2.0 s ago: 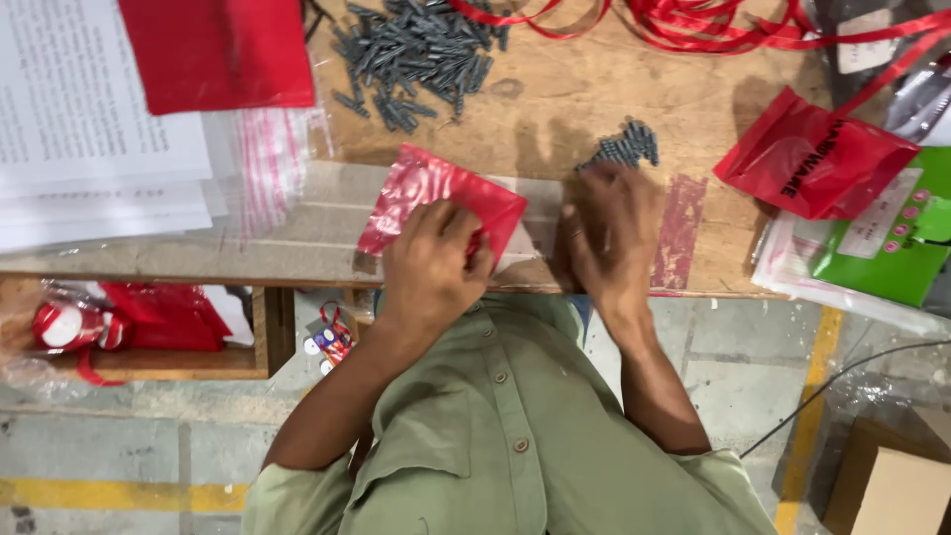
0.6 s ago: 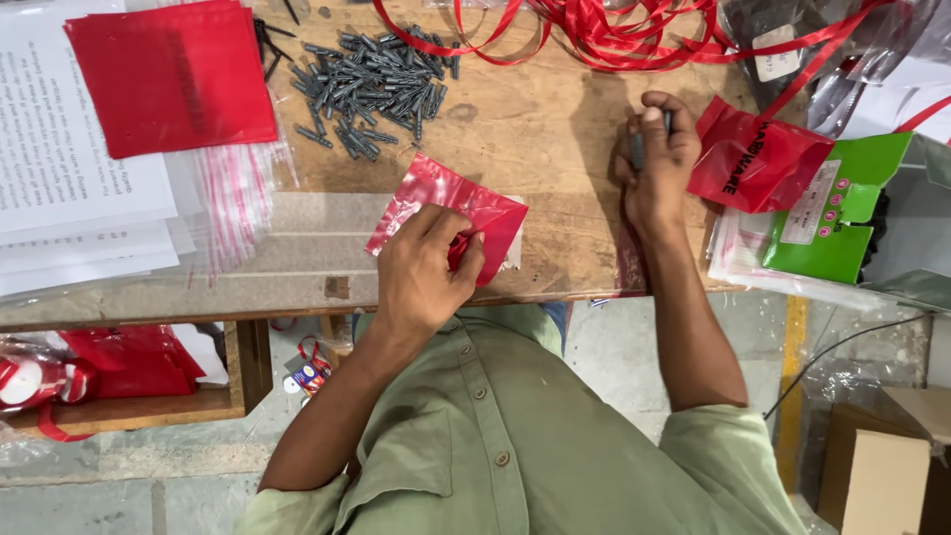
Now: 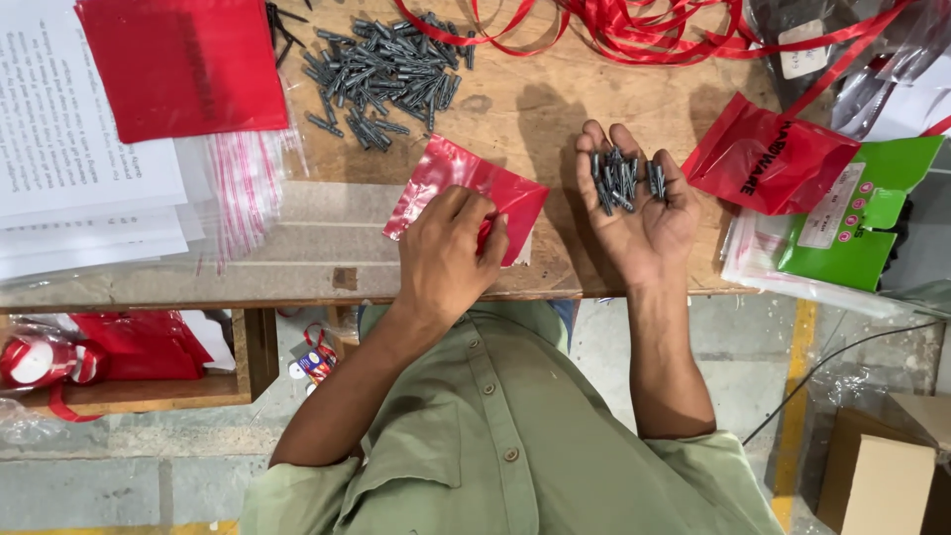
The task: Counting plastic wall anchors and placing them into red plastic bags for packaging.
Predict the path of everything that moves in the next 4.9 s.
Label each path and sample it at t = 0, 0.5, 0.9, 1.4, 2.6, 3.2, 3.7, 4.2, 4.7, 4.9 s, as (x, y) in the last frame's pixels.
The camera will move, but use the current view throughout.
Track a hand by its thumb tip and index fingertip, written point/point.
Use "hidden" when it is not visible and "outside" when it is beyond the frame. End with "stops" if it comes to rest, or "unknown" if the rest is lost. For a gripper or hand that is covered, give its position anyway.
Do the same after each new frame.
red plastic bag: (467, 196) (458, 197) (461, 196) (477, 198) (513, 195) (539, 207) (732, 134) (740, 125) stops
bunch of gray wall anchors: (623, 178) (550, 246) (537, 250) (538, 232) hidden hidden hidden hidden hidden hidden
bunch of gray wall anchors: hidden hidden hidden hidden hidden hidden hidden hidden (457, 117) (481, 148)
left hand: (500, 219)/(487, 214) (494, 221)/(485, 211) (514, 228)/(510, 214) (524, 235)/(522, 216) (509, 219)/(504, 204) (515, 211)/(513, 197) (501, 226)/(498, 207) (469, 240)/(468, 226) (458, 228)/(452, 206) (474, 211)/(471, 174)
right hand: (664, 153)/(619, 131) (581, 210)/(541, 203) (558, 222)/(530, 217) (557, 205)/(530, 201) (620, 173)/(504, 191) (564, 252)/(565, 213) (771, 165)/(773, 145) (549, 174)/(540, 141) (449, 151)/(432, 123) (492, 190)/(472, 164)

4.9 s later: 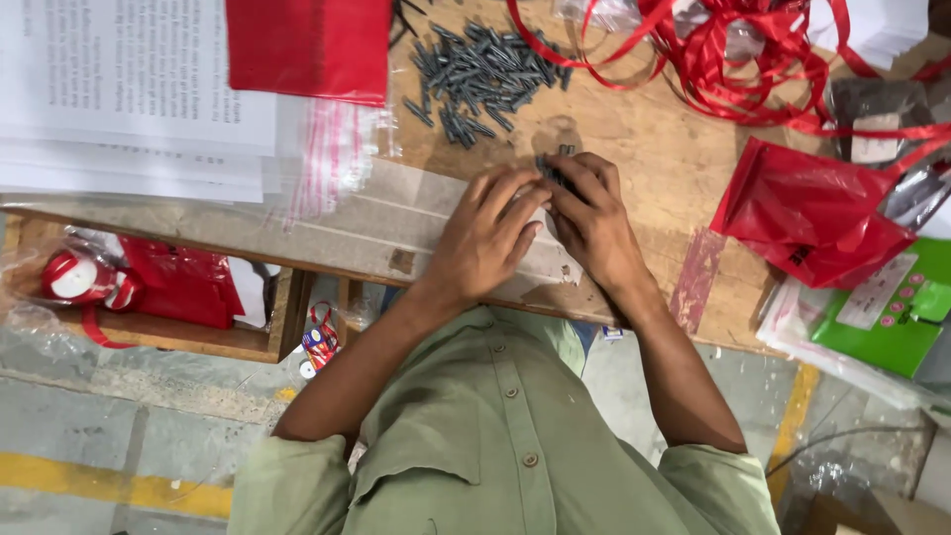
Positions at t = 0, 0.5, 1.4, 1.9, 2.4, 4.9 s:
bunch of gray wall anchors: (553, 166) (586, 185) (597, 191) (629, 203) stops
left hand: (536, 224)/(543, 190) (548, 229)/(563, 184) (570, 248)/(571, 204) (570, 244)/(567, 196) (567, 242)/(564, 196) (554, 237)/(555, 194)
right hand: (552, 209)/(542, 180) (607, 227)/(612, 196) (579, 219)/(595, 168) (615, 241)/(665, 180) (600, 228)/(655, 157) unknown

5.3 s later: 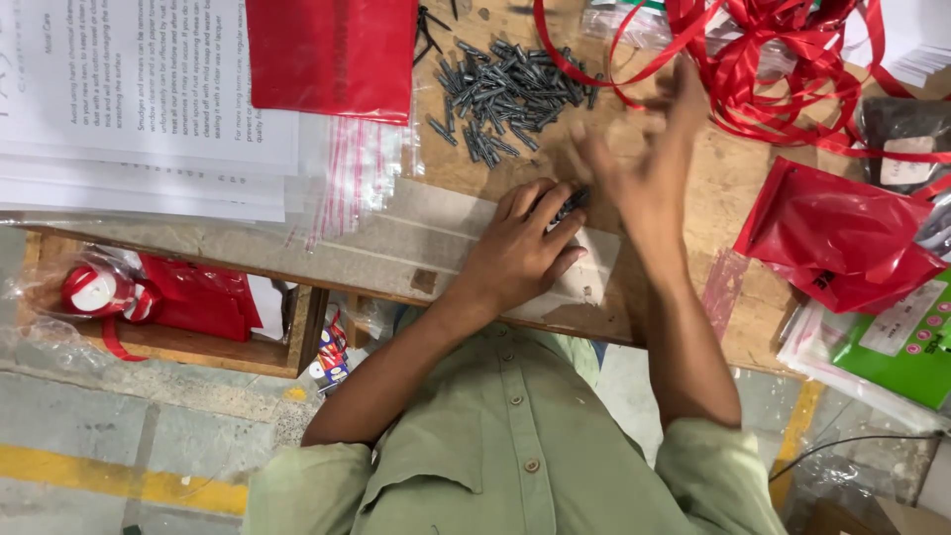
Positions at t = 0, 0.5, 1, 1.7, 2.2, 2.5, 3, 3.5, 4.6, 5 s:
bunch of gray wall anchors: (655, 219) (655, 219) (661, 224) (664, 224) hidden hidden hidden hidden hidden (688, 240)
left hand: (581, 255)/(580, 214) (591, 255)/(593, 214) (591, 256)/(593, 213) (588, 258)/(592, 213) (573, 247)/(574, 182) (570, 247)/(572, 182) (531, 236)/(539, 177) (476, 219)/(479, 189) (496, 233)/(496, 200) (494, 233)/(479, 203)
right hand: (584, 127)/(684, 61) (669, 274)/(723, 235) (653, 256)/(669, 235) (650, 253)/(689, 205) (661, 239)/(658, 211) (645, 242)/(659, 196) (551, 253)/(561, 189) (655, 252)/(656, 216) (663, 247)/(680, 216) (635, 250)/(651, 226)

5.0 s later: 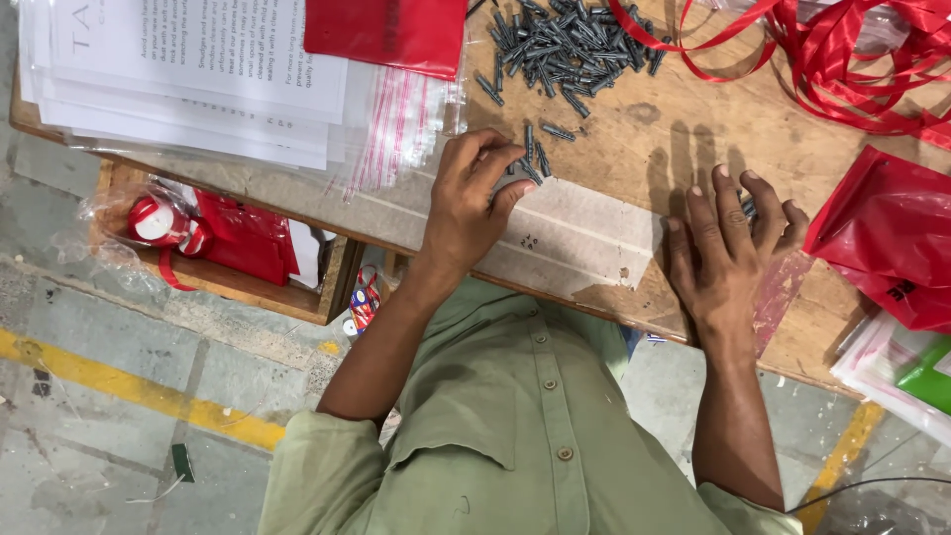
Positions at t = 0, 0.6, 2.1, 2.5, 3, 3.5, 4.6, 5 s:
bunch of gray wall anchors: (535, 156) (523, 163) (540, 182) (544, 184) (554, 190) (626, 212) (669, 220) (651, 193)
red plastic bag: (385, 27) (385, 27) (385, 27) (385, 27) (385, 27) (385, 27) (385, 27) outside
left hand: (531, 186)/(519, 151) (523, 187)/(512, 159) (523, 203)/(522, 162) (527, 206)/(527, 164) (540, 213)/(543, 171) (612, 226)/(628, 192) (233, 213)/(213, 199) (369, 47)/outside
right hand: (676, 222)/(697, 197) (552, 180)/(545, 131) (569, 212)/(542, 154) (579, 210)/(538, 155) (573, 215)/(552, 165) (636, 233)/(628, 186) (653, 223)/(674, 192) (631, 201)/(650, 168)

